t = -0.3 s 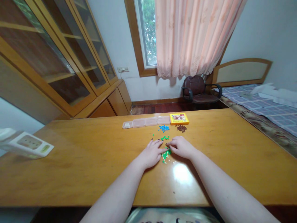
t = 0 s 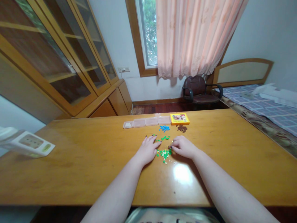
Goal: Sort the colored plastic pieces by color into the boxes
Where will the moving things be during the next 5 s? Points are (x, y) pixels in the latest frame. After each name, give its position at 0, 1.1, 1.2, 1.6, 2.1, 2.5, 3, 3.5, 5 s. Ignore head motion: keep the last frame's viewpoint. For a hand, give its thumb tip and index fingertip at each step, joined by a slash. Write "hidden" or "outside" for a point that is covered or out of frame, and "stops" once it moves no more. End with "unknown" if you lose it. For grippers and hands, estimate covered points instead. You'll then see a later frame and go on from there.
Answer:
green plastic pieces: (165, 152) (165, 151) (165, 151) (165, 151) (165, 150) (165, 150) (165, 148) (164, 147) (164, 146)
left hand: (155, 149)/(161, 143) (159, 152)/(165, 150) (159, 152)/(166, 150) (158, 151)/(163, 150) (159, 152)/(166, 149) (159, 151)/(164, 149) (160, 153)/(165, 154) (155, 151)/(161, 152) (154, 151)/(160, 144)
right hand: (172, 147)/(172, 151) (171, 147)/(167, 146) (172, 147)/(167, 147) (171, 148)/(167, 149) (170, 151)/(169, 152) (169, 151)/(176, 156) (169, 149)/(176, 154) (171, 149)/(172, 151) (170, 143)/(175, 150)

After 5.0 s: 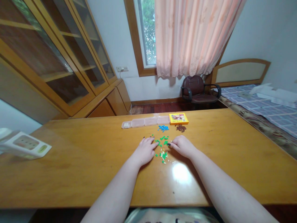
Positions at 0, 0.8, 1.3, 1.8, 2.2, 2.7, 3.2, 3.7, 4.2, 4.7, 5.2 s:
yellow and cream plastic pieces: (163, 155) (163, 155) (163, 155) (163, 155) (161, 154) (162, 155) (162, 155) (163, 155) (160, 154) (158, 151) (158, 151)
left hand: (153, 151)/(159, 144) (151, 150)/(156, 145) (152, 150)/(157, 142) (152, 155)/(154, 147) (151, 160)/(153, 160) (155, 161)/(159, 149) (155, 158)/(159, 148) (157, 157)/(163, 149) (155, 161)/(159, 150) (156, 163)/(158, 154) (157, 162)/(162, 153)
right hand: (169, 143)/(174, 150) (169, 143)/(173, 149) (169, 143)/(173, 149) (168, 146)/(171, 151) (164, 157)/(160, 150) (166, 156)/(166, 155) (165, 153)/(162, 148) (170, 153)/(165, 154) (169, 151)/(168, 154) (169, 151)/(176, 156) (170, 150)/(173, 156)

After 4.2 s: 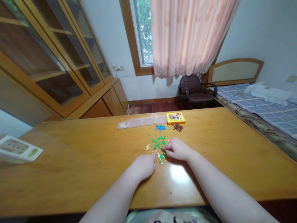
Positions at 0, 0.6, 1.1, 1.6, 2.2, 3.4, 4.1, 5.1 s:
left hand: (153, 162)/(156, 151) (153, 164)/(156, 154) (155, 163)/(159, 153) (155, 162)/(160, 154) (157, 164)/(165, 157) (153, 157)/(160, 150) (152, 157)/(159, 153) (154, 166)/(161, 169)
right hand: (166, 151)/(165, 154) (167, 151)/(173, 156) (168, 150)/(171, 156) (165, 152)/(163, 154) (169, 154)/(174, 158) (168, 152)/(173, 157) (167, 147)/(174, 154) (167, 157)/(161, 157)

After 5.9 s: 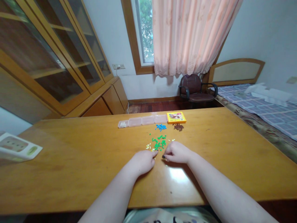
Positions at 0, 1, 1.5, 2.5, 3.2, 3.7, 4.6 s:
green plastic pieces: (160, 144) (159, 144) (159, 144) (159, 140) (152, 134) (144, 134) (143, 134)
yellow and cream plastic pieces: (152, 149) (168, 156) stops
left hand: (153, 159)/(158, 154) (158, 159)/(147, 147) (158, 155)/(152, 141) (167, 154)/(162, 140) (161, 147)/(160, 136) (146, 142)/(139, 131) (146, 148)/(138, 137)
right hand: (166, 157)/(170, 161) (162, 155)/(173, 141) (162, 149)/(171, 136) (177, 130)/(174, 126) (180, 129)/(174, 127) (176, 131)/(171, 128) (174, 132)/(170, 130)

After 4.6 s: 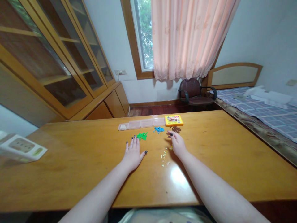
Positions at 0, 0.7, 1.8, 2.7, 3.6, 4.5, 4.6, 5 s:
green plastic pieces: (142, 136) (142, 136) (144, 135) (146, 132) stops
yellow and cream plastic pieces: (165, 156) (165, 156) (162, 157) (128, 147) (128, 147) (128, 147) (128, 147) (143, 148)
left hand: (145, 150)/(137, 139) (146, 145)/(136, 137) (149, 141)/(140, 132) (151, 146)/(148, 137) (149, 141)/(140, 133) (140, 150)/(140, 139) (150, 156)/(151, 142) (170, 151)/(170, 143)
right hand: (171, 134)/(167, 132) (171, 134)/(167, 132) (159, 150)/(165, 138) (152, 165)/(153, 146) (153, 167)/(155, 144) (161, 133)/(161, 129) (167, 129)/(163, 127) (178, 126)/(169, 125)

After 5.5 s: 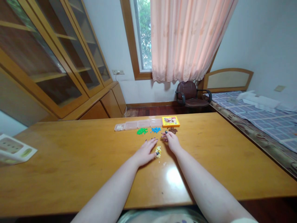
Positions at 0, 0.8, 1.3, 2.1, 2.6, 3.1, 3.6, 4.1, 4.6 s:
left hand: (156, 154)/(158, 141) (150, 153)/(158, 150) (146, 149)/(152, 146) (146, 153)/(148, 143) (148, 154)/(151, 145) (150, 153)/(155, 142) (150, 162)/(156, 151) (150, 159)/(155, 148) (149, 159)/(149, 153)
right hand: (165, 132)/(162, 134) (160, 140)/(163, 147) (162, 150)/(165, 151) (164, 146)/(169, 146) (164, 144)/(169, 144) (165, 144)/(169, 145) (165, 149)/(169, 147) (164, 148)/(162, 149) (165, 146)/(167, 149)

